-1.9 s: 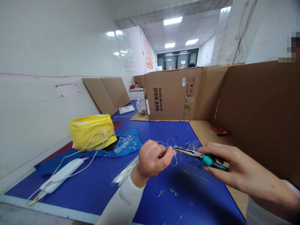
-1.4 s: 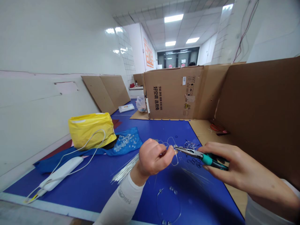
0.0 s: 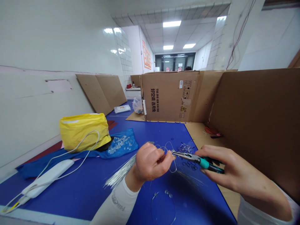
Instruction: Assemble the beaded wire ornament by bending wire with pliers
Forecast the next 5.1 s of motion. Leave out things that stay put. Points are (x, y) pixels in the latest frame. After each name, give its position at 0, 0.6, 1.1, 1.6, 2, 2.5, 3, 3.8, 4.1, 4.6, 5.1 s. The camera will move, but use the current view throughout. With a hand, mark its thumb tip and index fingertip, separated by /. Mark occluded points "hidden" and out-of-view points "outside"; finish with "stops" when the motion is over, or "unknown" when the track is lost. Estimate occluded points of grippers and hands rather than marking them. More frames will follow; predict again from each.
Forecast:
needle-nose pliers with green and black handles: (202, 162) (202, 163) (204, 164) (204, 162) (203, 163) (205, 155) (199, 151) (196, 149) (200, 145) (192, 149) (193, 146)
wire ornament with clear beads: (169, 153) (169, 155) (170, 160) (171, 163) (169, 164) (168, 167) (178, 183) (181, 163) (178, 152) (173, 151) (173, 166)
left hand: (169, 153)/(173, 154) (167, 154)/(173, 156) (169, 159)/(174, 158) (170, 157)/(173, 157) (171, 153)/(171, 156) (164, 145)/(164, 148) (177, 158)/(174, 163) (178, 151)/(174, 154) (172, 144)/(170, 148) (168, 145)/(170, 146) (172, 145)/(172, 151)
right hand: (204, 167)/(194, 162) (204, 166)/(192, 161) (206, 166)/(195, 160) (207, 165)/(198, 158) (209, 167)/(198, 156) (201, 158)/(196, 152) (189, 154)/(186, 147) (189, 154)/(185, 147) (191, 151)/(190, 147) (184, 154)/(184, 153) (185, 151)/(184, 146)

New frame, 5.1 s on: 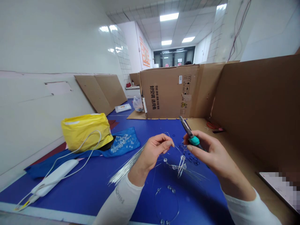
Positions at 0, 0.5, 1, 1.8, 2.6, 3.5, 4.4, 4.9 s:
needle-nose pliers with green and black handles: (194, 141) (192, 149) (191, 156) (192, 157) (190, 154) (192, 153) (189, 144) (190, 143)
wire ornament with clear beads: (174, 161) (182, 179) (183, 181) (185, 174) (183, 173) (157, 133) (164, 139) (166, 138)
left hand: (173, 141)/(172, 147) (182, 158)/(180, 163) (179, 161)/(179, 165) (184, 160)/(182, 160) (184, 163)/(178, 161) (164, 144)/(164, 143) (173, 154)/(180, 154) (175, 157)/(182, 153)
right hand: (186, 146)/(185, 141) (188, 154)/(181, 146) (189, 160)/(182, 157) (195, 162)/(187, 160) (191, 158)/(186, 155) (185, 160)/(184, 159) (179, 146)/(180, 145) (181, 145)/(182, 145)

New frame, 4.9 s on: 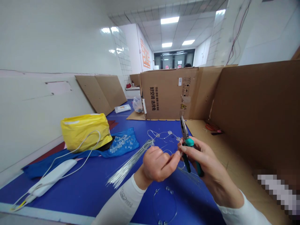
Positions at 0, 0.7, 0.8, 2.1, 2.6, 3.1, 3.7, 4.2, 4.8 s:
needle-nose pliers with green and black handles: (188, 144) (186, 148) (187, 148) (188, 147) (183, 152) (178, 157) (178, 155) stops
wire ornament with clear beads: (165, 139) (162, 140) (162, 140) (169, 143) (158, 137) (153, 135) stops
left hand: (173, 157)/(180, 154) (171, 149)/(175, 147) (171, 149)/(175, 147) (173, 146)/(175, 143) (157, 138)/(162, 133) (151, 138)/(159, 131) (153, 138)/(159, 132) stops
right hand: (179, 146)/(181, 146) (177, 151)/(179, 151) (177, 152)/(179, 150) (177, 150)/(179, 148) (177, 153)/(175, 157) (174, 159)/(175, 167) (174, 155)/(177, 164) (175, 155)/(178, 164) (175, 157)/(181, 165)

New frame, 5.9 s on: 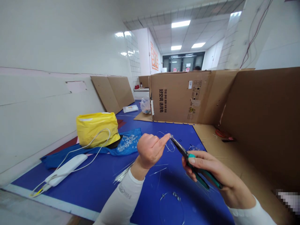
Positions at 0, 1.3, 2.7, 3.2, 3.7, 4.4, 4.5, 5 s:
needle-nose pliers with green and black handles: (190, 159) (191, 157) (202, 147) (229, 153) (231, 163) (234, 161) stops
wire ornament with clear beads: (165, 138) (168, 149) (171, 151) (173, 151) (175, 152) (179, 160) (180, 161) (183, 158)
left hand: (163, 139)/(170, 135) (167, 137)/(171, 137) (171, 139)/(173, 144) (170, 134)/(177, 146) (172, 135)/(181, 148) (182, 143)/(188, 161) (182, 144)/(188, 161) (184, 146)/(190, 159)
right hand: (187, 160)/(185, 167) (190, 157)/(187, 164) (197, 148)/(200, 153) (224, 153)/(231, 159) (221, 151)/(226, 157) (185, 147)/(183, 151) (185, 148)/(186, 152) (189, 143)/(190, 151)

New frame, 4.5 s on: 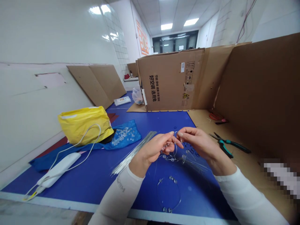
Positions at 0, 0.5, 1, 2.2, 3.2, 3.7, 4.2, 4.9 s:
wire ornament with clear beads: (173, 149) (176, 146) (178, 145) (179, 143) (178, 146) (178, 147) (176, 149) (176, 148)
left hand: (175, 131)/(182, 148) (177, 133)/(184, 145) (175, 135)/(181, 137) (175, 137)/(177, 137) stops
right hand: (178, 135)/(179, 139) (181, 130)/(183, 137) (183, 126)/(186, 135) (186, 126)/(188, 132) (184, 128)/(182, 127) (182, 129)/(181, 130) (179, 134)/(177, 136) (180, 135)/(180, 139)

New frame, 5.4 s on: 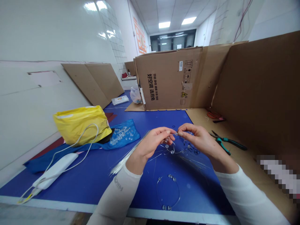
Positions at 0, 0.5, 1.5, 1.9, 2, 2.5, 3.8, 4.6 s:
wire ornament with clear beads: (175, 143) (176, 140) (177, 134) (177, 134) (176, 134) (177, 137) (175, 142) (173, 142)
left hand: (172, 132)/(176, 134) (171, 131)/(174, 129) (169, 130)/(169, 127) (172, 132)/(171, 128) (172, 132)/(172, 129) (172, 130)/(171, 129) (171, 131)/(172, 131) (172, 133)/(173, 133)
right hand: (179, 132)/(180, 136) (181, 129)/(181, 133) (183, 126)/(183, 130) (183, 126)/(183, 129) (183, 126)/(183, 129) (182, 127)/(183, 129) (179, 131)/(180, 135) (179, 131)/(178, 135)

